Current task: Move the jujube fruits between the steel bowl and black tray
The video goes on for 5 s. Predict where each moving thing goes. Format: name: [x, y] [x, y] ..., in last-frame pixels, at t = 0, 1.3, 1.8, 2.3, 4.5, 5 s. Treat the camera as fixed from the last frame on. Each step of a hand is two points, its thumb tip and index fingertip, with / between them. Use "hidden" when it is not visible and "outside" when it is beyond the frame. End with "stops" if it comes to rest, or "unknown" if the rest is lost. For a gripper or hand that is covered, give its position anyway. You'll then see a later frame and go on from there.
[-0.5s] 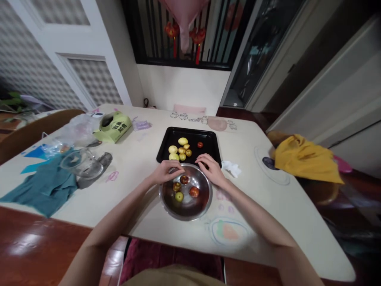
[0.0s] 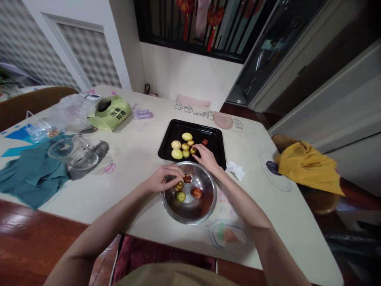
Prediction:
yellow-brown mottled jujube: [193, 150] [194, 183] stops
dark red jujube: [205, 142] [205, 142] [205, 141] [202, 155] [187, 187] [187, 187]
left hand: [183, 180]/[184, 184] [183, 180]/[184, 184] [182, 179]/[184, 184] [182, 181]/[183, 185] [186, 155]/[189, 154] [189, 154]/[193, 152]
right hand: [193, 156]/[190, 149] [200, 177]/[193, 176] [204, 144]/[201, 139] [200, 159]/[199, 153] unknown

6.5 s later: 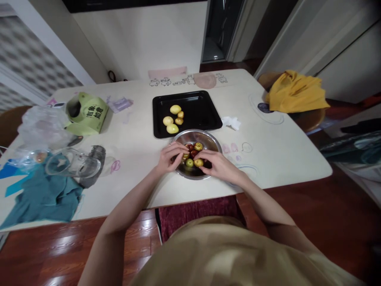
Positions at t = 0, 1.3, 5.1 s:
yellow speckled jujube: [179, 121] [179, 121] [190, 166]
left hand: [183, 154]/[189, 155] [179, 123]/[179, 119] unknown
right hand: [199, 166]/[192, 163] [214, 159]/[207, 162] [178, 121]/[175, 119]

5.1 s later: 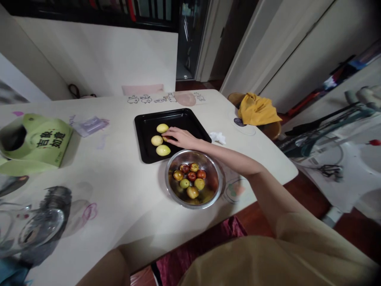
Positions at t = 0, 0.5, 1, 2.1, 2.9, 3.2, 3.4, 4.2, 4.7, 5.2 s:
small orange-brown jujube: [166, 137] [172, 139] [206, 156] [203, 169] [209, 173] [209, 173] [209, 173] [209, 173] [209, 173] hidden
oval yellow fruit: [163, 128] [163, 128] [163, 128] [163, 128] [163, 128] [163, 128] [163, 128] [163, 128] [164, 128] [192, 160]
right hand: [167, 140]/[163, 138] [175, 143]/[170, 139] [205, 161]/[199, 154] [202, 171]/[197, 172] [208, 193]/[200, 193] [203, 196]/[194, 194] [204, 195]/[194, 191] [169, 135]/[161, 128] [165, 134]/[159, 126] [191, 168]/[184, 157]

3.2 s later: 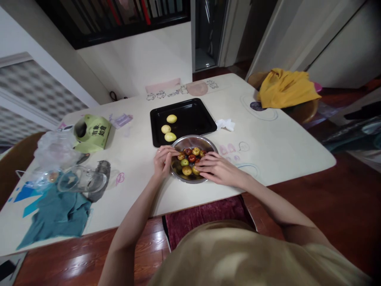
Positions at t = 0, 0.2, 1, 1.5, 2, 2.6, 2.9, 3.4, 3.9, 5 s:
oval yellow fruit: [171, 118] [171, 118] [171, 118] [173, 119] [190, 144] [192, 151] stops
oval yellow-green fruit: [170, 137] [170, 137] [170, 137] [170, 137] [170, 137] [170, 137] [170, 137] [172, 137] [168, 137] [191, 165]
left hand: [170, 154]/[181, 156] [165, 150]/[176, 149] [160, 143]/[170, 142] [170, 149]/[180, 153] [169, 148]/[179, 153] [168, 148]/[178, 151] [167, 144]/[174, 143] [173, 140]/[174, 132] [170, 140]/[170, 133] [195, 173]/[200, 161]
right hand: [199, 175]/[192, 173] [199, 173]/[191, 170] [177, 125]/[170, 119] [175, 124]/[170, 117] [190, 151]/[184, 142] [192, 158]/[185, 146] [193, 157]/[186, 146] [207, 154]/[203, 151] [212, 152]/[206, 154] [213, 151]/[206, 155]

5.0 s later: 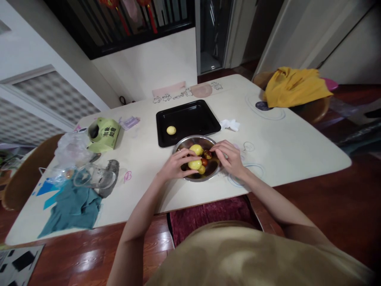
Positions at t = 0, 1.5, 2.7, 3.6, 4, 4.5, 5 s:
round pale yellow fruit: [171, 130] [170, 130] [203, 155] [202, 158] [200, 157] [198, 158] [196, 162]
left hand: [198, 172]/[203, 160] [179, 153]/[186, 153] [178, 152]/[185, 154] [180, 154]/[186, 156] stops
right hand: [216, 150]/[210, 154] [172, 135]/[167, 130] [206, 158]/[203, 151] [203, 163]/[200, 149] [201, 161]/[201, 150] [202, 163]/[199, 151] [204, 161]/[202, 150]

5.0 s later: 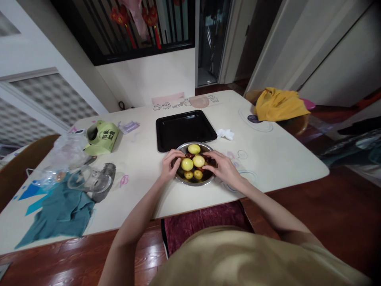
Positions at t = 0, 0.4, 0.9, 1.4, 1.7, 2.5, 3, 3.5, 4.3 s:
oval yellow fruit: [194, 149] [193, 149] [194, 155] [194, 155] [195, 154] [192, 155] [189, 157] stops
left hand: [181, 159]/[184, 159] [184, 165]/[183, 167] [186, 167]/[186, 169] [184, 164]/[186, 165] [183, 164]/[186, 164] [184, 162]/[186, 160] [189, 165]/[189, 158] [183, 172]/[184, 151] [194, 179]/[196, 153]
right hand: [202, 166]/[201, 156] [199, 149]/[194, 147] [193, 156]/[192, 154] [197, 151]/[192, 151] [198, 149]/[193, 152] [194, 154]/[189, 154] [196, 153]/[191, 153] [206, 151]/[202, 151] [209, 166]/[208, 166]

